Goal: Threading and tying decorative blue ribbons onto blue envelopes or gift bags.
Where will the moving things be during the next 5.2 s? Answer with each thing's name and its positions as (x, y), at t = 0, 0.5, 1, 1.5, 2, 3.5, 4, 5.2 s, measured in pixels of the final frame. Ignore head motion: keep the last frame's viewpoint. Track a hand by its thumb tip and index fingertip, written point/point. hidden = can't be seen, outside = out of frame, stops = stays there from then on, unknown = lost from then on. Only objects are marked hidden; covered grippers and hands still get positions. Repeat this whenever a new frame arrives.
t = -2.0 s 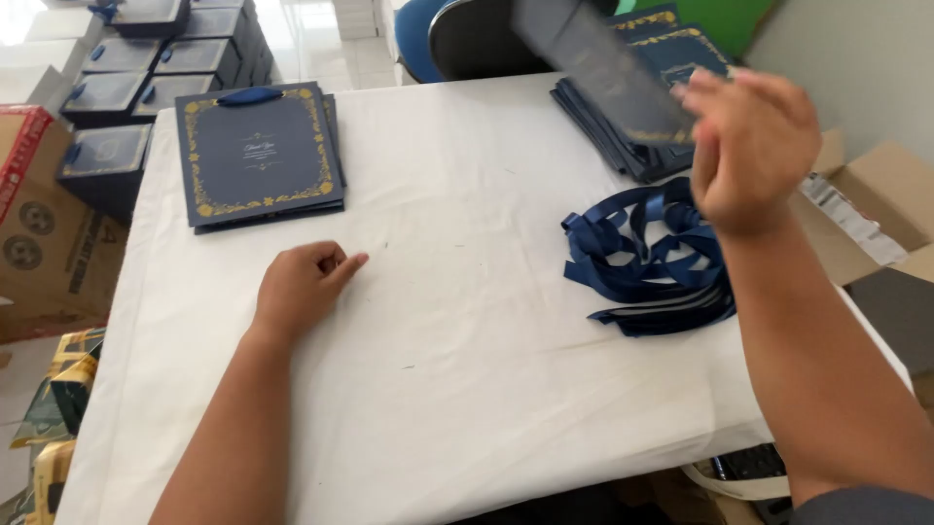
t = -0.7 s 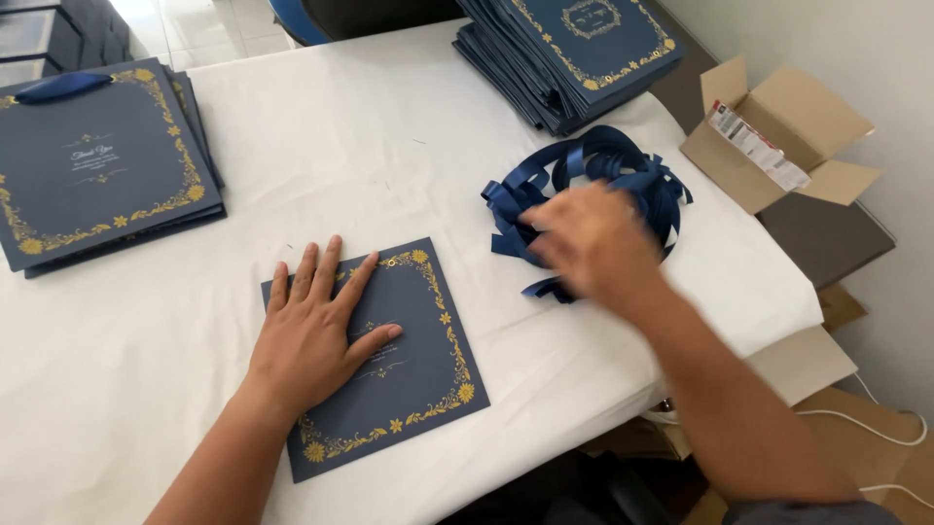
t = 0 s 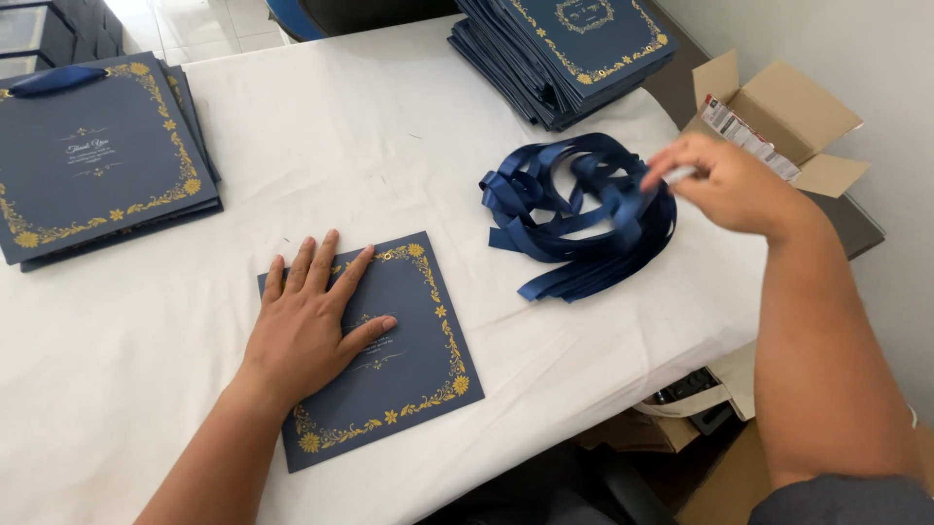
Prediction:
bundle of blue satin ribbons: (581, 216) (578, 208) (565, 236) (556, 259) (553, 256) (538, 257) (560, 235) (557, 226)
left hand: (391, 319)/(370, 246) (392, 317)/(372, 246) (535, 282)/(518, 184) (550, 270)/(544, 235) (536, 264)/(540, 237) (520, 236)/(507, 233) (521, 237)/(480, 150) (535, 260)/(528, 153)
right hand: (680, 184)/(644, 193) (621, 170)/(652, 174) (578, 217)/(605, 200) (585, 241)/(568, 219) (607, 210)/(609, 215) (547, 239)/(560, 237) (598, 161)/(605, 160) (574, 210)/(557, 192)

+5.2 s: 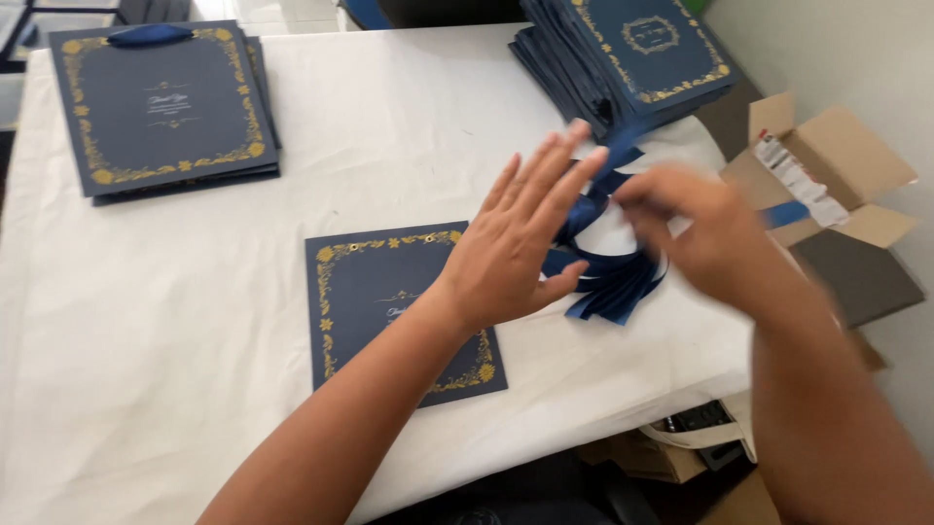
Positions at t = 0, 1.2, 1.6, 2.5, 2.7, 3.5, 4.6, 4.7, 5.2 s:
navy gift bag with gold floral border: (403, 315) (403, 315) (403, 315) (403, 315) (403, 315) (403, 315) (403, 315) (406, 311) (408, 346)
single blue satin ribbon: (630, 153) (491, 249) (509, 248) (502, 262) (503, 263) (499, 257) (524, 235) (526, 236) (518, 251)
left hand: (584, 264)/(599, 157) (388, 272)/(390, 289) (406, 279)/(404, 255) (395, 282)/(397, 274) (393, 285)/(398, 281) (392, 287)/(394, 278) (414, 262)/(395, 198) (410, 268)/(402, 215) (409, 285)/(387, 256)
right hand: (629, 220)/(615, 201) (388, 292)/(373, 257) (405, 276)/(404, 269) (412, 281)/(410, 280) (412, 285)/(406, 286) (404, 265)/(400, 275) (428, 225)/(432, 227) (430, 229)/(436, 230) (421, 253)/(433, 259)

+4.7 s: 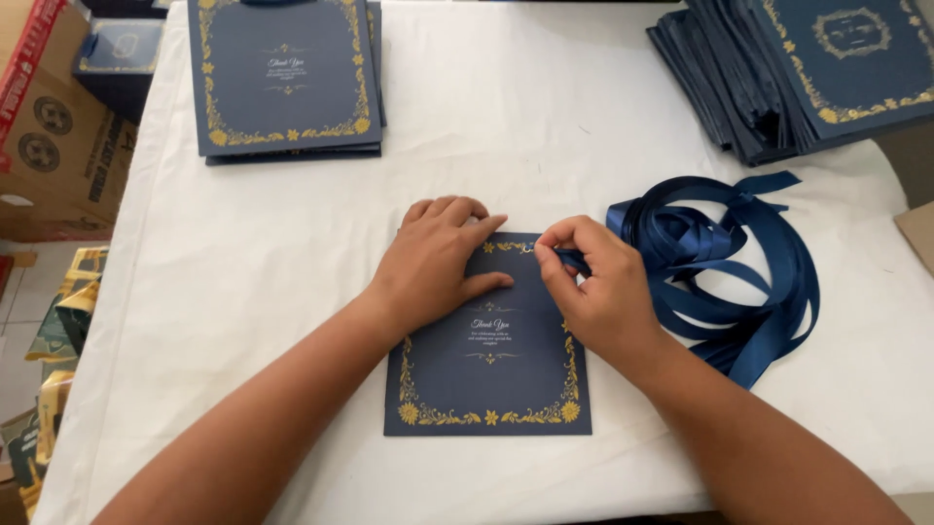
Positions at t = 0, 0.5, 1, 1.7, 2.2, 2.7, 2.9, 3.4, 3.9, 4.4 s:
navy gift bag with gold floral border: (489, 328) (488, 370) (491, 378) (497, 379) (492, 383) (491, 378) (495, 377) (484, 376) (501, 402) (494, 391)
single blue satin ribbon: (652, 277) (632, 287) (627, 290) (627, 294) (628, 293) (513, 290) (519, 274) (432, 208) (394, 254) (454, 343)
left hand: (500, 281)/(500, 221) (498, 302)/(479, 265) (488, 291)/(483, 280) (490, 287)/(487, 277) (479, 282)/(500, 269) (411, 186)/(405, 124) (460, 248)/(486, 218) (409, 114)/(423, 130) (325, 143)/(352, 127) (459, 282)/(483, 256)
right hand: (537, 248)/(542, 250) (517, 269)/(529, 277) (510, 283)/(519, 290) (513, 283)/(522, 287) (504, 291)/(513, 289) (512, 303)/(499, 257) (554, 272)/(534, 252) (483, 313)/(488, 279) (494, 279)/(509, 243) (460, 279)/(458, 220)

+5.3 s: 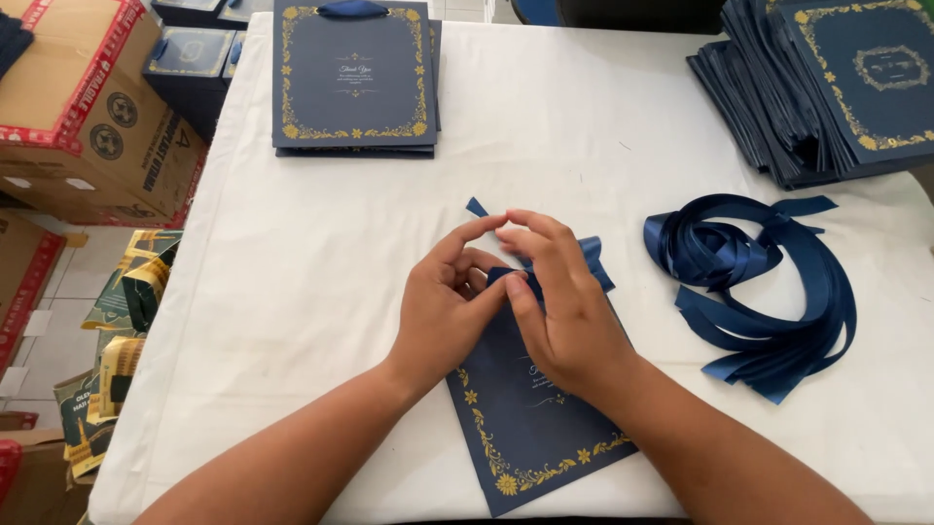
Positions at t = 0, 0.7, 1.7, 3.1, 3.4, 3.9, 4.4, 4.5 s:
single blue satin ribbon: (537, 277) (529, 254) (526, 265) (515, 250) (518, 256) (523, 276) (554, 276) (558, 277)
left hand: (519, 278)/(500, 220) (491, 241)/(488, 211) (499, 267)/(504, 262) (504, 246)/(508, 253) (475, 300)/(465, 288) (464, 326)/(459, 319) (480, 293)/(477, 297) (481, 294)/(478, 300)
right hand: (518, 277)/(499, 236) (522, 250)/(523, 252) (524, 267)/(513, 267) (520, 255)/(518, 256) (517, 259)/(520, 260) (502, 288)/(506, 294) (497, 303)/(506, 309) (495, 302)/(507, 309)

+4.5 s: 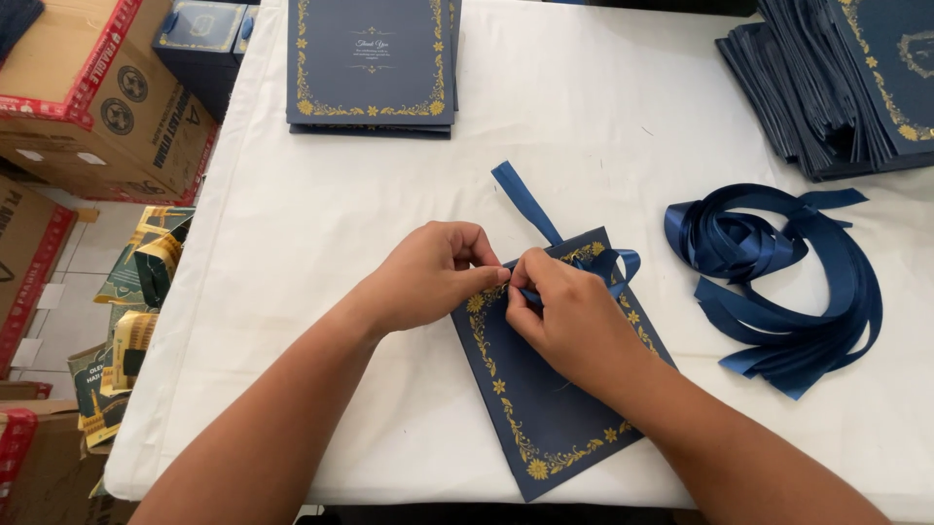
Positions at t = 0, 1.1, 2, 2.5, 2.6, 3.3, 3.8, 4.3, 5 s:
navy gift bag with gold floral border: (563, 359) (559, 353) (565, 381) (542, 387) (532, 388) stops
single blue satin ribbon: (576, 262) (603, 265) (532, 303) (525, 300) (520, 301) (522, 304) (519, 289) (519, 302) (518, 257)
left hand: (497, 278)/(493, 284) (493, 284)/(503, 274) (478, 239)/(429, 280) (470, 239)/(454, 248) (462, 225)/(450, 237) (494, 304)/(493, 299) (497, 281)/(513, 259) (488, 250)/(460, 263) (492, 204)/(469, 205)
right hand: (511, 286)/(523, 294) (507, 293)/(521, 301) (594, 210)/(595, 212) (557, 232)/(560, 243) (566, 220)/(567, 230) (550, 303)/(557, 301) (547, 292)/(549, 291) (548, 255)/(559, 262) (542, 213)/(567, 214)

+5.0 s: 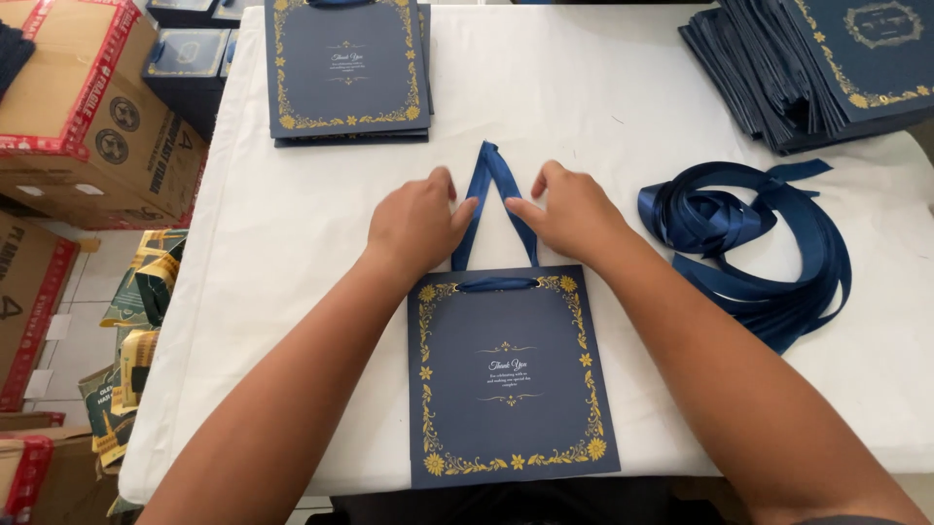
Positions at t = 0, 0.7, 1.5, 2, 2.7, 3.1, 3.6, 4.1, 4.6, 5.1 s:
navy gift bag with gold floral border: (509, 372) (509, 372) (509, 372) (509, 372) (509, 372) (509, 372) (471, 347) (469, 326) (492, 285) (485, 289)
single blue satin ribbon: (496, 248) (497, 210) (493, 211) (495, 210) (498, 215) (490, 215) (478, 202) (471, 193) (492, 167) (471, 199)
left hand: (468, 199)/(446, 202) (477, 159)/(484, 155) (484, 156)/(486, 174) (478, 148)/(477, 151) (489, 187)/(495, 164) (480, 167)/(477, 166) (448, 135)/(442, 147) (425, 122)/(420, 135) (477, 143)/(458, 127) (457, 188)/(467, 115)
right hand: (515, 204)/(540, 204) (502, 169)/(498, 179) (491, 168)/(496, 162) (487, 173)/(492, 173) (487, 177)/(490, 188) (480, 191)/(476, 195) (475, 201)/(480, 197) (475, 205)/(487, 188) (502, 169)/(500, 173) (471, 186)/(469, 197)

